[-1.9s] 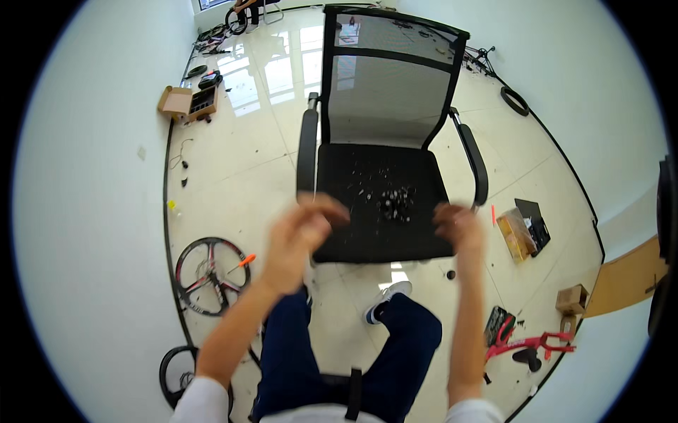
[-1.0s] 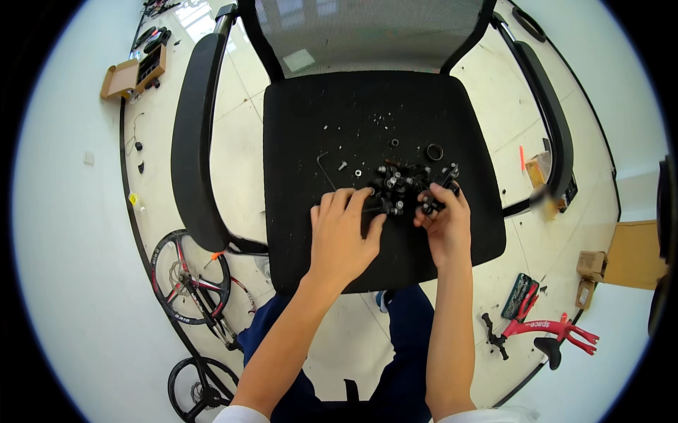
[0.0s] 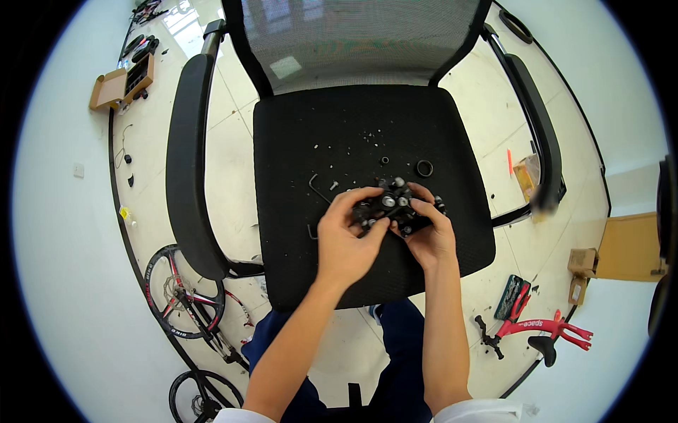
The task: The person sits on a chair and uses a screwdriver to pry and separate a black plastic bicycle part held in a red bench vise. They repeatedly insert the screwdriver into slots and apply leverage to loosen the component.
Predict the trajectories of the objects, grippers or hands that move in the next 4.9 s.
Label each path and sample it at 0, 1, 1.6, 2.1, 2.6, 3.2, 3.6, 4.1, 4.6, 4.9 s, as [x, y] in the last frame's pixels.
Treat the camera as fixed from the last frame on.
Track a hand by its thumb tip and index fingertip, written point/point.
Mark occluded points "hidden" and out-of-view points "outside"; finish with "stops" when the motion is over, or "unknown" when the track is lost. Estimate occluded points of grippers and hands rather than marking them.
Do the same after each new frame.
red bicycle frame: [533, 326] [533, 326] [533, 326] [542, 325] [535, 320] [516, 346] [522, 338] [529, 312] [520, 295] [488, 284]
black bicycle saddle with seat post: [543, 348] [543, 348] [543, 348] [545, 343] [533, 350] [503, 381] [513, 371] [534, 340] [529, 332] [505, 322]
bunch of small black bike parts and bolts: [392, 206] [349, 205] stops
small black clamp: hidden [316, 228] [290, 232] [264, 333] [268, 355] [312, 334] [377, 338] [304, 365] [310, 366] [302, 371]
left hand: [385, 222]/[378, 190] [336, 236]/[327, 213] [309, 225]/[300, 211] [281, 321]/[273, 312] [289, 349]/[272, 340] [328, 330]/[323, 326] [392, 334]/[390, 327] [322, 357]/[318, 352] [325, 359]/[323, 355] [317, 364]/[316, 360]
right hand: [415, 200]/[409, 185] [400, 190]/[413, 167] [437, 240]/[462, 218] [541, 349]/[551, 344] [523, 354]/[528, 353] [489, 387]/[502, 384] [500, 374]/[511, 370] [525, 344]/[532, 335] [523, 343]/[528, 335] [501, 337]/[504, 327]

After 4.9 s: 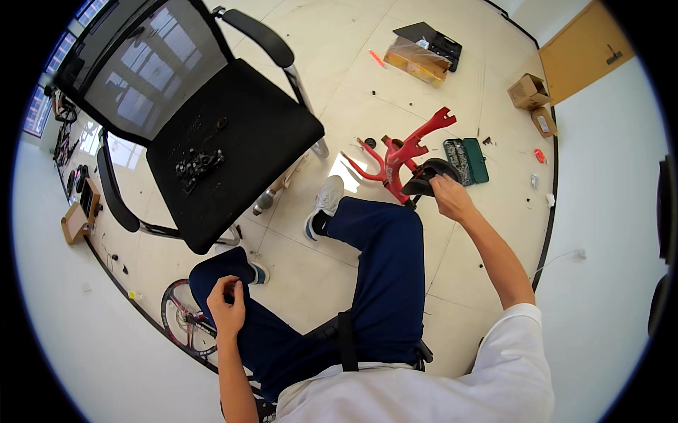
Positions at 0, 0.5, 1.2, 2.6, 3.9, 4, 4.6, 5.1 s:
red bicycle frame: [399, 159] [370, 168] [357, 174] [359, 178] [380, 169] [380, 170] [378, 175] [375, 176]
black bicycle saddle with seat post: [431, 177] [406, 186] [398, 196] [399, 206] [418, 200] [422, 198] [426, 193] [425, 199]
small black clamp: [230, 293] [237, 291] [309, 250] hidden hidden hidden hidden hidden
left hand: [238, 283]/[236, 280] [245, 281]/[244, 277] [322, 247]/[316, 239] [370, 183]/[373, 187] [394, 169]/[389, 165] [393, 167]/[390, 165] [389, 176]/[386, 179] [390, 178]/[388, 181]
right hand: [440, 193]/[433, 181] [415, 205]/[409, 190] [402, 210]/[393, 197] [404, 213]/[412, 191] [430, 204]/[435, 190] [436, 199]/[437, 185] [441, 191]/[441, 188] [438, 202]/[441, 193]

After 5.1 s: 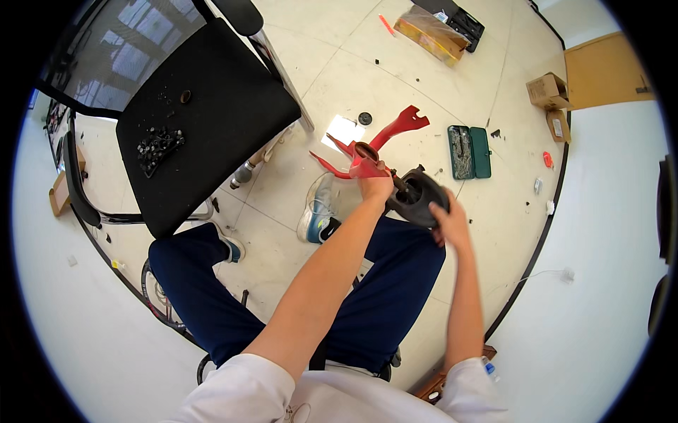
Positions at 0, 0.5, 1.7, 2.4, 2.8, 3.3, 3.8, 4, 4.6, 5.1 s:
red bicycle frame: [367, 159] [370, 160] [327, 189] [351, 165] [362, 165] stops
black bicycle saddle with seat post: [418, 198] [438, 214] [418, 139] [138, 190] [144, 182] [148, 153] [137, 182] stops
orange-handled screwdriver: hidden hidden [170, 254] [170, 254] [170, 254] [170, 254] [170, 254] [170, 254] [178, 255] [167, 273]
left hand: [383, 164]/[380, 166] [391, 157]/[383, 158] [324, 211]/[359, 190] [158, 193]/[160, 188] [148, 192]/[151, 189] [174, 181]/[162, 191] [183, 225]/[184, 219] [185, 249]/[183, 246] [182, 258]/[179, 253] [190, 273]/[175, 260]
right hand: [433, 204]/[438, 192] [457, 221]/[463, 209] [473, 199]/[468, 183] [311, 191]/[315, 174] [344, 209]/[346, 205] [380, 241]/[388, 231] [411, 170]/[430, 155] [419, 203]/[431, 192] [377, 242]/[384, 235] [200, 242]/[200, 237]

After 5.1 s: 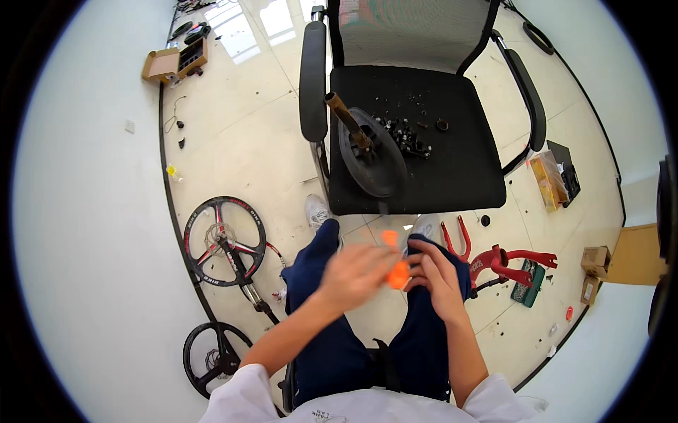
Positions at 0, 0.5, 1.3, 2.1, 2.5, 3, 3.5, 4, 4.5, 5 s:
black bicycle saddle with seat post: [370, 151] [372, 154] [394, 157] [409, 167] [415, 186] [419, 190] stops
orange-handled screwdriver: [395, 264] [434, 220] [424, 201] [404, 188] [385, 166] [408, 169] [396, 173] [396, 173] [426, 183] [424, 179]
left hand: [380, 270]/[394, 255] [368, 178]/[356, 182] [385, 165]/[368, 141] [394, 209]/[390, 152] [393, 205]/[399, 154] [393, 204]/[406, 162] [398, 205]/[411, 167] stops
right hand: [429, 256]/[416, 248] [434, 221]/[439, 210] [445, 212]/[441, 196] [436, 195]/[435, 185] [428, 158]/[412, 142] [438, 160]/[447, 150] [409, 152]/[439, 157] [423, 162]/[426, 149] [447, 169]/[460, 176] [449, 171]/[455, 166]

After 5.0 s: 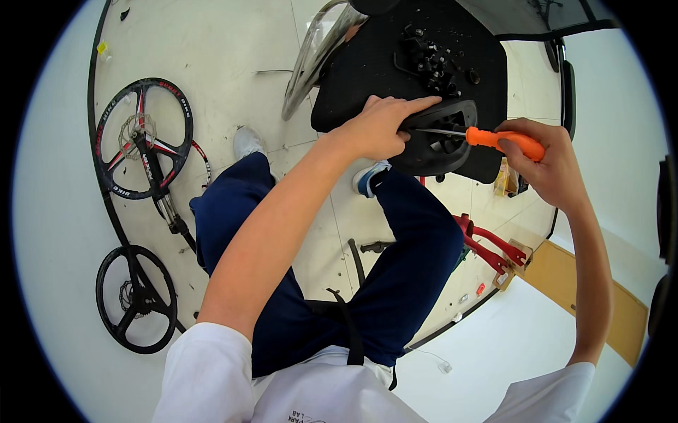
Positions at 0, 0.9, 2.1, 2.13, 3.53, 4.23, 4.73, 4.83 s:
orange-handled screwdriver: [487, 139] [471, 128] [457, 129] [456, 130] [475, 117] [496, 116] stops
left hand: [400, 135]/[438, 100] [400, 135]/[434, 100] [401, 138]/[434, 103] [401, 139]/[433, 104] [420, 116]/[434, 96] [411, 130]/[426, 97] stops
right hand: [504, 141]/[503, 135] [480, 129]/[482, 119] [485, 137]/[476, 125] [485, 140]/[474, 129] [498, 130]/[492, 118] [510, 127]/[505, 112] [508, 107]/[517, 110] [508, 111]/[515, 117]

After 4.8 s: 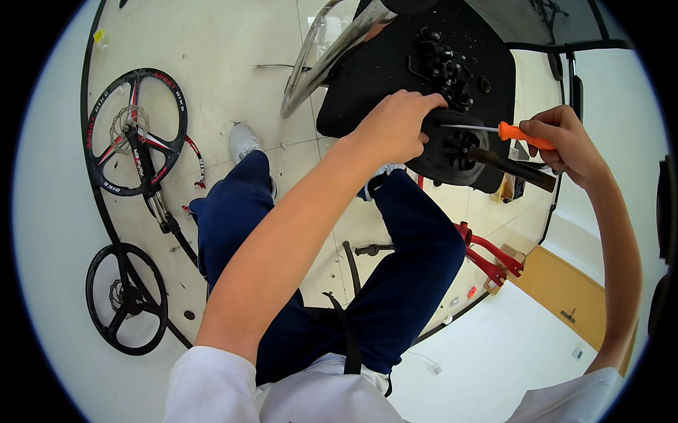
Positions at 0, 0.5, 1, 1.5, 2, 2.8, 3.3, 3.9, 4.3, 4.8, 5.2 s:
orange-handled screwdriver: [513, 132] [510, 140] [503, 131] [489, 135] [501, 122] [501, 114] [497, 124] [508, 129] [509, 128] [503, 122] [494, 116]
left hand: [423, 138]/[439, 110] [424, 130]/[438, 109] [419, 127]/[436, 111] [414, 135]/[430, 117] [420, 129]/[437, 108] [416, 125]/[435, 105] stops
right hand: [522, 127]/[527, 133] [526, 151]/[523, 138] [515, 132]/[516, 131] [515, 150]/[504, 138] [524, 110]/[527, 101] [526, 108]/[531, 103] [527, 136]/[527, 129] [534, 135]/[533, 134] [524, 111]/[528, 129] [520, 130]/[527, 118] [524, 123]/[518, 115]

